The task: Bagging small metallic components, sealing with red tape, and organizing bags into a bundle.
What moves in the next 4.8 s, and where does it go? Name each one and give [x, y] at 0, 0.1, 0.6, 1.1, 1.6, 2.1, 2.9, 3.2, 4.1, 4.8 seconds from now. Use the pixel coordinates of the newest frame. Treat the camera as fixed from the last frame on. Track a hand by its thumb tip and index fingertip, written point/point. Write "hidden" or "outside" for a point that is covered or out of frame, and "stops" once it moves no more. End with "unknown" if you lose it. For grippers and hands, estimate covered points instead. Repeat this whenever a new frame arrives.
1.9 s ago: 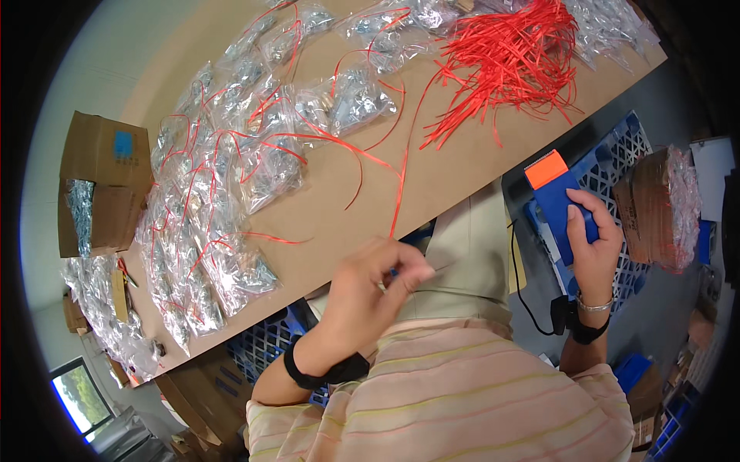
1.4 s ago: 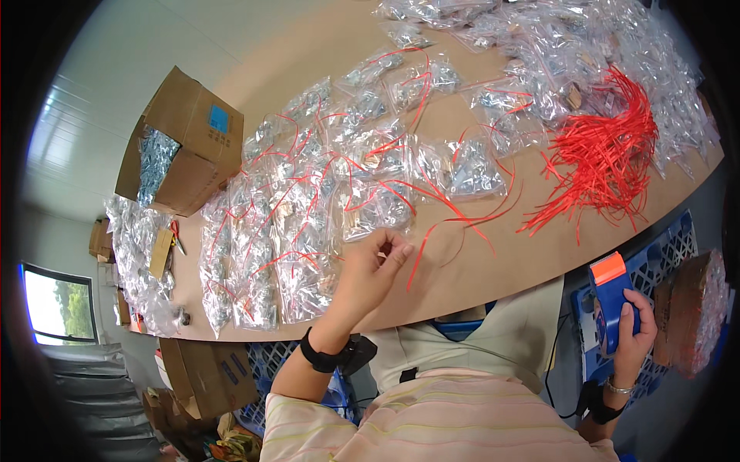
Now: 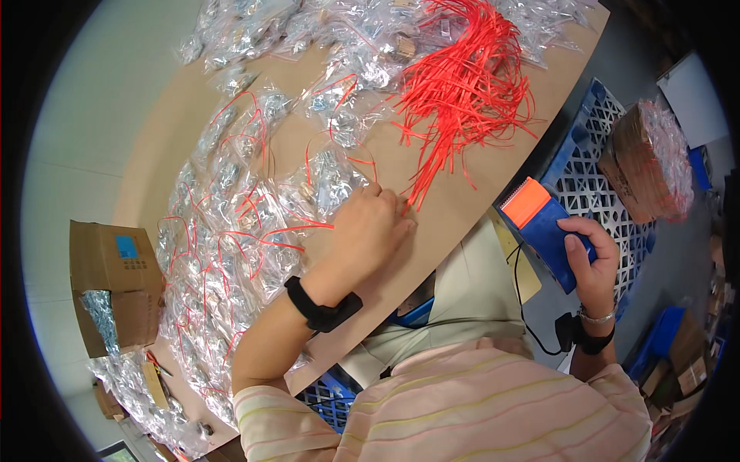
blue and orange tape dispenser: [546, 231] [549, 234] [533, 275] [531, 239] [548, 224] [548, 189] [426, 199] [216, 221] [491, 107] [610, 181]
single red ribbon strand: [391, 266] [391, 266] [391, 266] [391, 266] [400, 220] [179, 296] [242, 418] [252, 445] [257, 449] [253, 441]
left hand: [404, 217]/[393, 208] [406, 220]/[395, 214] [455, 252]/[462, 254] [486, 319]/[483, 315] [396, 236]/[383, 231] [152, 260]/[162, 263] [243, 413]/[254, 415] [258, 445]/[277, 441] [275, 433]/[282, 432] [276, 431]/[285, 428]
right hand: [569, 239]/[566, 225] [571, 242]/[567, 228] [571, 276]/[563, 266] [540, 258]/[538, 245] [568, 226]/[563, 215] [576, 182]/[569, 172] [473, 158]/[439, 135] [215, 194]/[200, 208] [524, 67]/[484, 27] [645, 134]/[592, 74]

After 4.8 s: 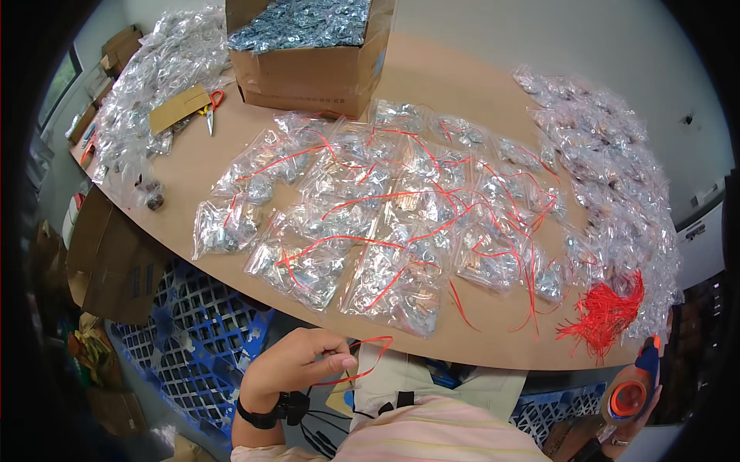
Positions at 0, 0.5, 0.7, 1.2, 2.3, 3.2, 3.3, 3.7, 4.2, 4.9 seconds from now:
blue and orange tape dispenser: [632, 387] [598, 400] [602, 404] [577, 400] [590, 393] [589, 389] [590, 390] [583, 400] [591, 397] [631, 352]
single red ribbon strand: [376, 360] [417, 379] [435, 390] [473, 397] [614, 349] [631, 270] [638, 252] [617, 260] [619, 241] [618, 250]
left hand: [355, 363]/[342, 364] [399, 377]/[381, 378] [416, 381]/[400, 381] [444, 389]/[426, 393] [592, 344]/[588, 336] [632, 258]/[622, 257] [643, 247]/[634, 249] [616, 256]/[608, 245] [619, 240]/[609, 232] [598, 252]/[610, 231]
right hand: [656, 376]/[656, 352] [631, 394]/[630, 368] [631, 412]/[633, 389] [575, 420]/[595, 393] [580, 410]/[604, 395] [588, 401]/[602, 390] [588, 402]/[602, 391] [582, 408]/[594, 400] [591, 407]/[604, 399] [625, 331]/[639, 322]

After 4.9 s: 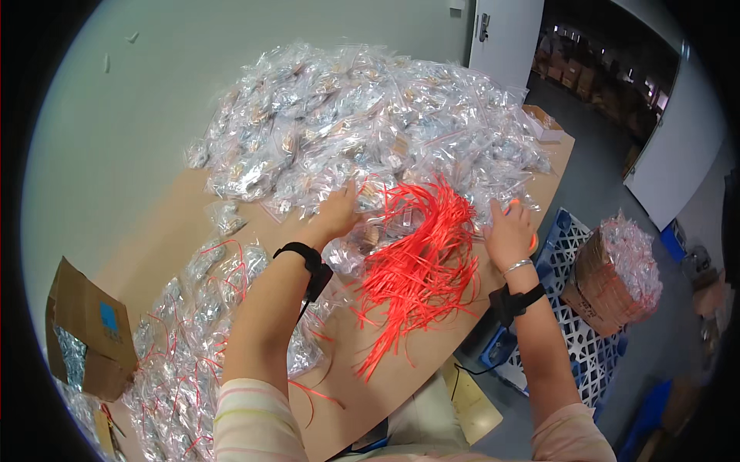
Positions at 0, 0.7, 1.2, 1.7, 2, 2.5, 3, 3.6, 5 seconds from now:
pile of red ribbons: [420, 260] [418, 265] [393, 284] [399, 291] stops
clear zip bag of metal parts: hidden hidden hidden [352, 207] [357, 214] [429, 124] [299, 246] [291, 325] [245, 272]
left hand: [360, 216]/[349, 181] [349, 212]/[357, 189] [328, 227]/[335, 215] [327, 191]/[333, 193] [353, 211]/[344, 225] [316, 451]/[324, 448] outside outside outside
right hand: [484, 231]/[491, 200] [447, 198]/[444, 193] [362, 224]/[353, 197] [366, 211]/[368, 180] [366, 193]/[366, 183] [448, 108]/[421, 108] [304, 242]/[290, 232] [297, 321]/[289, 305] [228, 244]/[229, 226]

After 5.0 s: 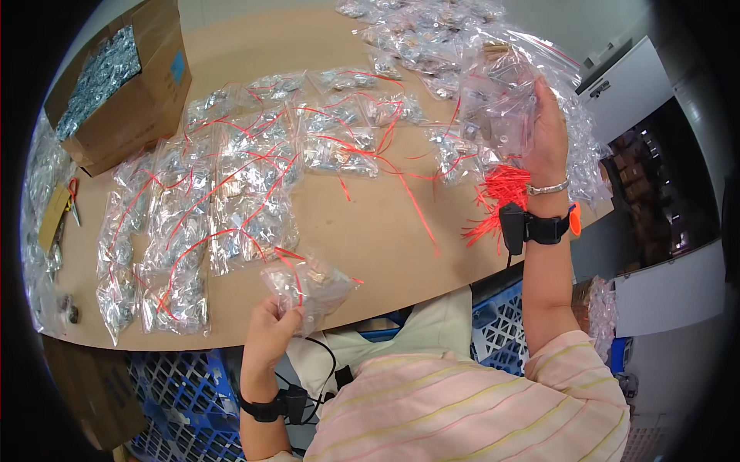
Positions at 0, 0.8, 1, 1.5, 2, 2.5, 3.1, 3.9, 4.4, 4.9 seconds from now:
bundle of clear bags of metal parts: [310, 289] [323, 254] [314, 245] [308, 262] [300, 268] [300, 263] [304, 275] [314, 270] [333, 262] [333, 259]
clear zip bag of metal parts: [503, 104] [420, 151] [308, 252] [310, 240] [448, 136] [288, 243] [305, 268] hidden hidden hidden
small bunch of clear bags of metal parts: [457, 154] [457, 154] [457, 154] [457, 154] [457, 154] [457, 154] [457, 154] [457, 154] [443, 160] [369, 155]
left hand: [295, 307]/[295, 304] [323, 281]/[305, 263] [300, 265]/[311, 256] [270, 277]/[281, 288] [251, 289]/[265, 299] [267, 275]/[279, 282] [291, 295]/[304, 308] [282, 281]/[271, 266] [297, 285]/[297, 277] [311, 270]/[287, 265]
right hand: [537, 87]/[516, 76] [444, 153]/[416, 145] [338, 284]/[326, 229] [349, 227]/[333, 214] [480, 125]/[444, 119] [308, 241]/[298, 229] [321, 281]/[302, 258] [382, 247]/[364, 221] [447, 163]/[443, 147] [372, 146]/[370, 140]

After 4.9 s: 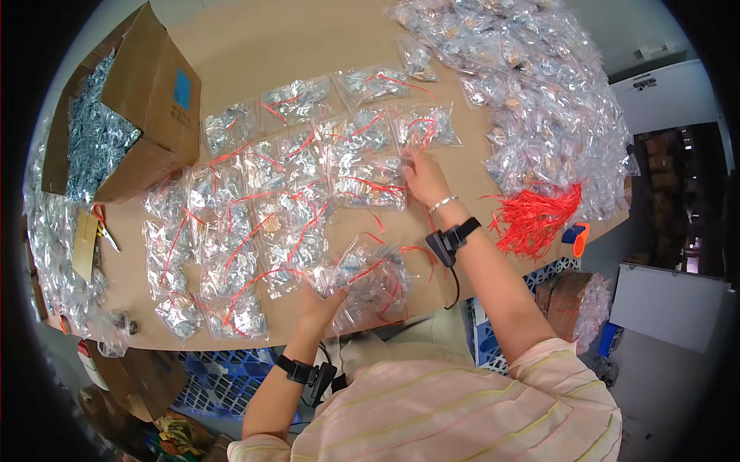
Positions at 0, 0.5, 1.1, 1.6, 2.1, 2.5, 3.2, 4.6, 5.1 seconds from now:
bundle of clear bags of metal parts: [364, 285] [372, 279] [389, 269] stops
small bunch of clear bags of metal parts: [399, 179] [441, 153] [398, 262] hidden hidden hidden hidden hidden hidden
bunch of clear bags with red ribbons: [424, 126] [424, 126] [424, 126] [418, 127] [381, 131] [367, 76] [324, 88] [339, 158] [370, 140]
left hand: [346, 290]/[326, 277] [361, 287]/[348, 273] [349, 273]/[349, 268] [355, 299]/[339, 281] [364, 299]/[350, 281] [285, 263]/[274, 264] [302, 264]/[288, 250] [315, 182]/[292, 179] [354, 146]/[359, 140]
right hand: [402, 172]/[400, 163] [468, 172]/[469, 161] [426, 211]/[426, 196] [428, 135]/[421, 116] [400, 137]/[397, 122] [388, 88]/[386, 64] [324, 99]/[330, 86] [355, 155]/[357, 148] [383, 145]/[379, 148]

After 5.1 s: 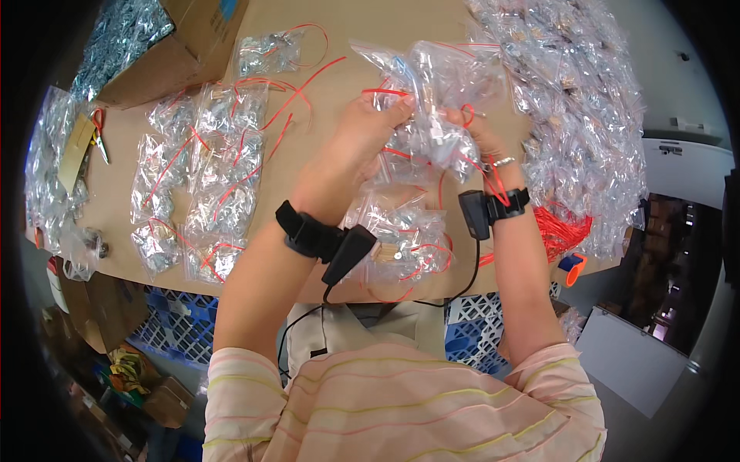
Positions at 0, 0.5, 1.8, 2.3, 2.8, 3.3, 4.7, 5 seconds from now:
bundle of clear bags of metal parts: [399, 240] [408, 244] [501, 281] [557, 353] [574, 398] [582, 388] [573, 357] [593, 356]
bunch of clear bags with red ribbons: [428, 106] [434, 237] hidden hidden hidden hidden hidden hidden
left hand: [407, 107]/[411, 103] [381, 237]/[370, 201] [456, 313]/[454, 295] [525, 356]/[529, 351] [554, 387]/[557, 386] [562, 379]/[560, 374] [561, 357]/[565, 350] [566, 402]/[565, 398]
right hand: [439, 116]/[426, 118] [408, 256]/[414, 245] [494, 317]/[485, 286] [538, 370]/[530, 354] [555, 403]/[551, 396] [571, 394]/[565, 388] [555, 367]/[558, 358] [567, 353]/[569, 341]

